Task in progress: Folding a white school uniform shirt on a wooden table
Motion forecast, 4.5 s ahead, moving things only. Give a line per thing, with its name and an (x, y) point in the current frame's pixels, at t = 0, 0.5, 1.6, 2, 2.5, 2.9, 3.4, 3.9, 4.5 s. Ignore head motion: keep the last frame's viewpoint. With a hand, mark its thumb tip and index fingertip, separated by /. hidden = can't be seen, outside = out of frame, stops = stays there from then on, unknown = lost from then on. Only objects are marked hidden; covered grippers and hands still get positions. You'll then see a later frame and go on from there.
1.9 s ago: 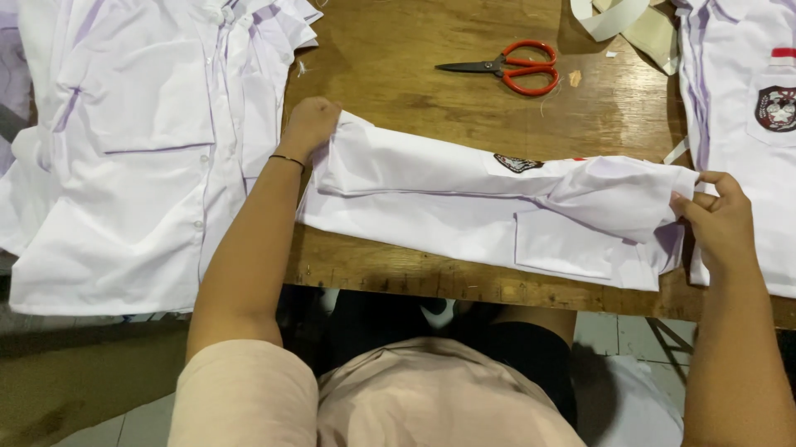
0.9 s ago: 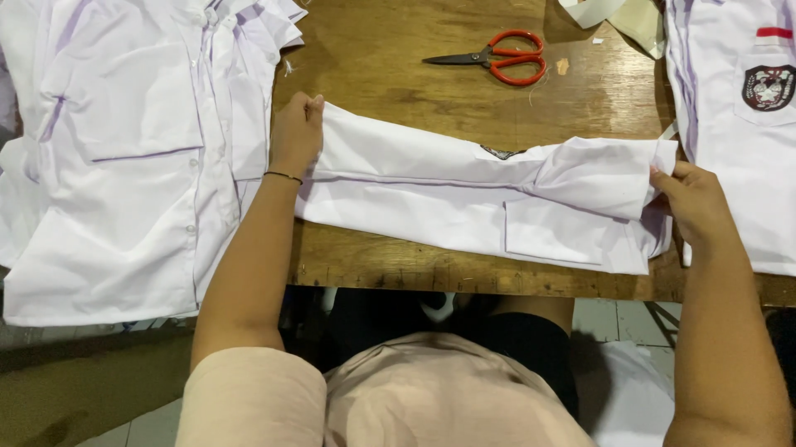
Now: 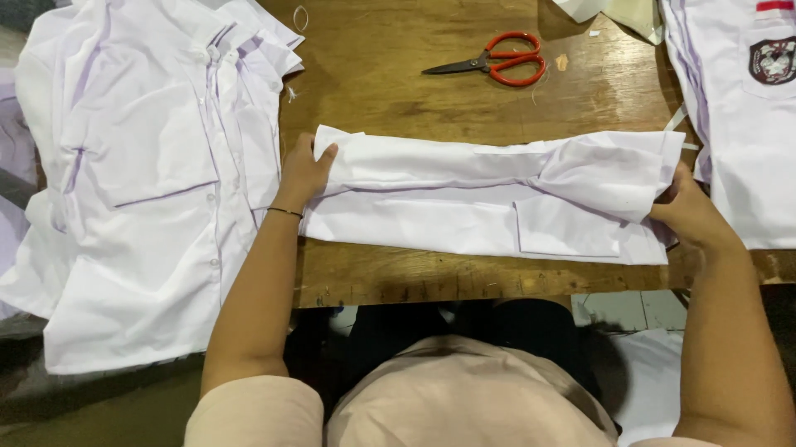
white school uniform shirt with badge: (491, 196) (493, 196) (495, 202) (494, 201) (495, 201) (491, 199) (486, 200) (490, 197) (512, 197)
left hand: (332, 146)/(318, 147) (374, 146)/(366, 117) (444, 188)/(483, 164) (425, 195)/(478, 174) (488, 172)/(488, 161) (506, 141)/(487, 151) (502, 143)/(487, 144) (553, 181)/(559, 163) (544, 236)/(569, 221)
right hand: (631, 210)/(651, 163) (637, 223)/(688, 142) (647, 208)/(682, 143) (644, 208)/(665, 166) (671, 158)/(681, 150) (642, 149)/(649, 135) (652, 141)/(665, 121) (629, 151)/(683, 105) (627, 261)/(602, 236)

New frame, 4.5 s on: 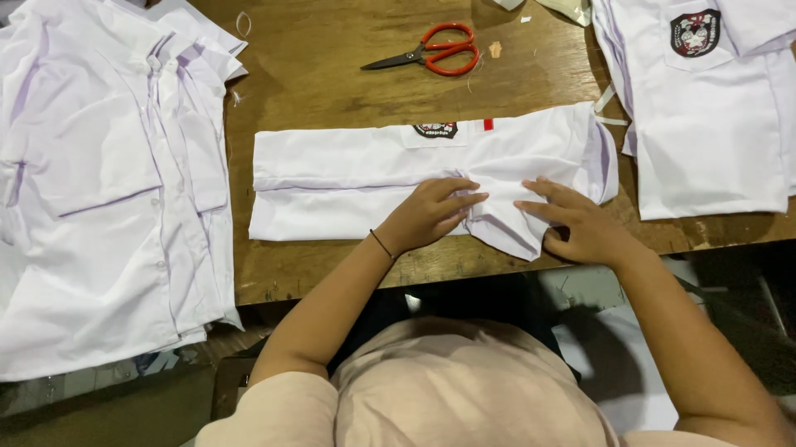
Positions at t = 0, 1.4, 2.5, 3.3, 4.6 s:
left hand: (465, 214)/(484, 196) (446, 178)/(446, 176) (471, 199)/(461, 197) (486, 187)/(488, 163) (383, 126)/(369, 122)
right hand: (546, 232)/(519, 209) (496, 245)/(482, 236) (544, 216)/(559, 229) (507, 202)/(518, 166) (572, 116)/(581, 98)

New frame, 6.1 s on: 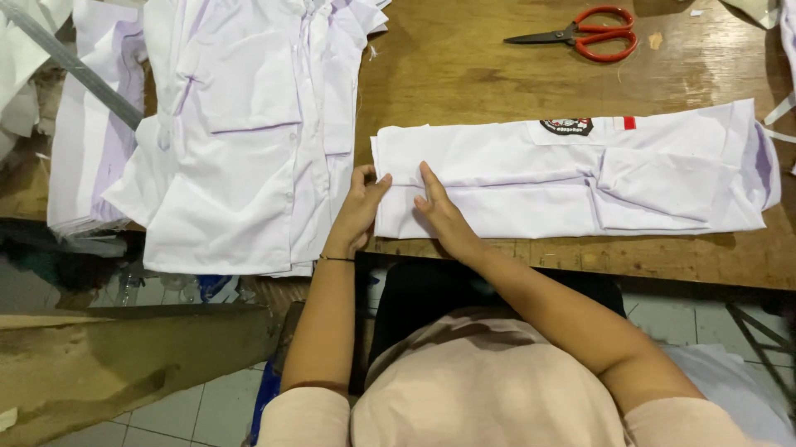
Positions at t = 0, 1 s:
white school uniform shirt with badge: (572, 176) (603, 175)
left hand: (390, 174)/(382, 169) (424, 149)/(392, 125)
right hand: (417, 196)/(424, 164) (468, 202)/(472, 169)

